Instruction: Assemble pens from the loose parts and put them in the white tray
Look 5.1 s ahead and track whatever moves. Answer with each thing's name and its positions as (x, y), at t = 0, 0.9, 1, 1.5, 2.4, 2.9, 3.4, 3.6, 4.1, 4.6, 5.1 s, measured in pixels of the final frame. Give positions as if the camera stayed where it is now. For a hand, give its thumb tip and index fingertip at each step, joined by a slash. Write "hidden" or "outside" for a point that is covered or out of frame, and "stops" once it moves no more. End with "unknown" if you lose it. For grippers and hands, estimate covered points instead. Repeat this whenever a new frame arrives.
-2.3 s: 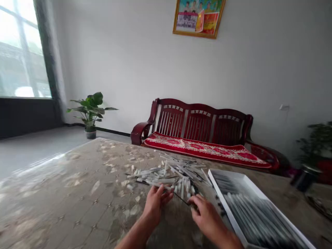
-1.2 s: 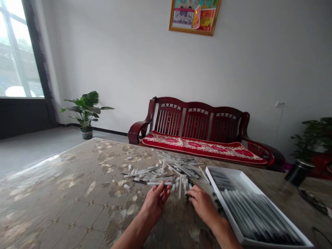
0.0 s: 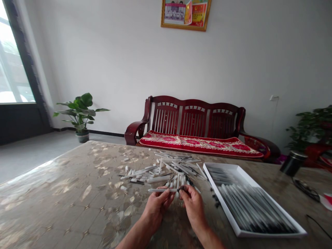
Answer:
left hand: (171, 190)/(168, 189) (172, 190)/(168, 190) (172, 189)/(168, 190) (174, 192)/(169, 193) (175, 192)/(170, 194) (175, 193)/(170, 194) (175, 193)/(170, 195) (176, 195)/(171, 196) (171, 189)/(168, 191) (166, 185)/(166, 189) (167, 190)/(170, 192)
right hand: (179, 189)/(178, 190) (181, 189)/(179, 191) (180, 189)/(179, 192) (182, 191)/(179, 198) (180, 191)/(180, 202) (181, 190)/(180, 202) (179, 192)/(179, 202) (180, 191)/(180, 203) (181, 189)/(178, 198) (196, 190)/(187, 187) (196, 190)/(192, 188)

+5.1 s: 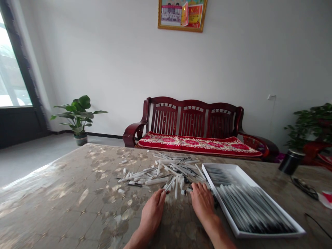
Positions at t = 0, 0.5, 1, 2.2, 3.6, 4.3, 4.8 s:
translucent pen barrel: (166, 187) (170, 194) (172, 194) (175, 198) (262, 196) (250, 200) hidden
left hand: (165, 193)/(169, 194) (167, 200)/(170, 197) (166, 199)/(171, 195) (168, 199)/(173, 197) (172, 204)/(174, 198) (168, 215)/(175, 210) (138, 180)/(135, 171)
right hand: (195, 191)/(191, 189) (192, 191)/(188, 189) (189, 192)/(181, 190) (185, 198)/(179, 196) (252, 186)/(252, 187) (246, 192)/(242, 190) (194, 180)/(190, 174)

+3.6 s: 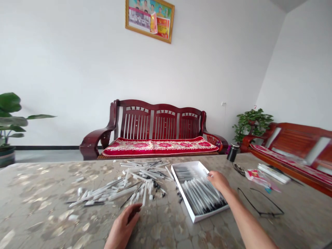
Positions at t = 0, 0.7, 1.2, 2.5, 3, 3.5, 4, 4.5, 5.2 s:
translucent pen barrel: (214, 183) (207, 189) hidden hidden hidden hidden hidden hidden hidden
translucent pen barrel: hidden hidden hidden hidden hidden (125, 205) (132, 202) (118, 201) (116, 200)
thin black ink refill: hidden hidden hidden hidden hidden hidden hidden (159, 195) (148, 206)
pile of loose pen parts: (130, 185) (130, 185) (130, 185) (141, 184) (143, 181) stops
left hand: (140, 213)/(142, 206) (134, 226)/(142, 218) (99, 198)/(95, 188) (133, 233)/(129, 196) (145, 207)/(138, 189) (127, 201)/(133, 204) (138, 202)/(140, 200) (129, 196)/(131, 200) (127, 194)/(127, 200)
right hand: (208, 177)/(207, 178) (204, 183)/(202, 182) (163, 183)/(159, 178) (161, 192)/(157, 186) (157, 189)/(158, 189) (159, 189)/(160, 188) (151, 200)/(147, 200) (164, 197)/(164, 196) (161, 210)/(159, 213)

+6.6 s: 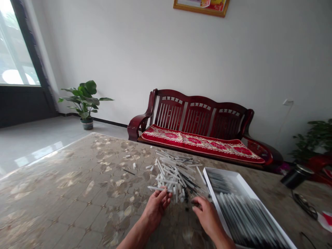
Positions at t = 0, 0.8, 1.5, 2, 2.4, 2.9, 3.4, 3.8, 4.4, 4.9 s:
left hand: (167, 189)/(165, 189) (169, 191)/(167, 189) (171, 191)/(168, 190) (172, 194)/(169, 193) (173, 195)/(169, 194) (173, 195)/(169, 195) (174, 196)/(170, 196) (174, 195)/(170, 196) (174, 196)/(170, 197) (168, 189)/(165, 189)
right hand: (195, 206)/(191, 203) (179, 190)/(178, 190) (176, 192)/(175, 191) (177, 195)/(175, 198) (180, 195)/(174, 198) (177, 197)/(174, 199) (177, 196)/(175, 205) (178, 196)/(176, 206) (176, 197)/(175, 208) (186, 192)/(184, 186)

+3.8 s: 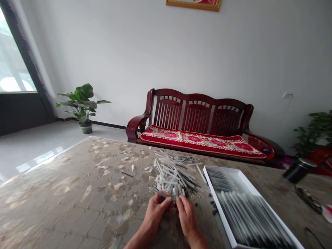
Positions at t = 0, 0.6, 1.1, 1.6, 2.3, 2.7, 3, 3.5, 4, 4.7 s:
translucent pen barrel: (163, 194) (163, 194) (155, 190) (156, 190) (159, 191) (153, 184) (160, 188) (167, 189) (171, 191) (172, 195)
left hand: (173, 197)/(170, 198) (173, 197)/(170, 199) (167, 190)/(164, 191) (165, 189)/(164, 190) (166, 190)/(164, 190) (160, 187)/(161, 191) (159, 192)/(162, 189) (161, 193)/(163, 191) (164, 195)/(167, 193) (164, 196)/(168, 195)
right hand: (178, 197)/(176, 207) (175, 198)/(174, 209) (186, 192)/(184, 187) (187, 191)/(186, 186) (180, 193)/(179, 190) (189, 193)/(188, 186) (181, 194)/(178, 187) (180, 193)/(176, 187) (183, 189)/(182, 188) (178, 192)/(179, 192)

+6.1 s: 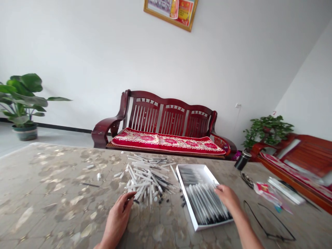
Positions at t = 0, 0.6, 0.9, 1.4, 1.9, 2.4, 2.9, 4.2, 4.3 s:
translucent pen barrel: (220, 193) (202, 193) hidden hidden hidden hidden hidden hidden hidden
translucent pen barrel: hidden hidden hidden (135, 197) (122, 193) (118, 194) (118, 195) (129, 197) (130, 196)
left hand: (134, 199)/(135, 195) (128, 196)/(132, 194) (128, 200)/(134, 196) (135, 197)/(138, 194) (133, 193)/(133, 195) (129, 191)/(130, 194) (128, 190)/(126, 195) (137, 195)/(136, 197) (136, 194)/(137, 198)
right hand: (214, 188)/(215, 191) (199, 187)/(197, 188) (156, 192)/(151, 189) (149, 194)/(146, 195) (172, 182)/(173, 179) (177, 184)/(174, 185) (158, 205)/(153, 206) (148, 206)/(142, 204) (143, 205)/(142, 202)

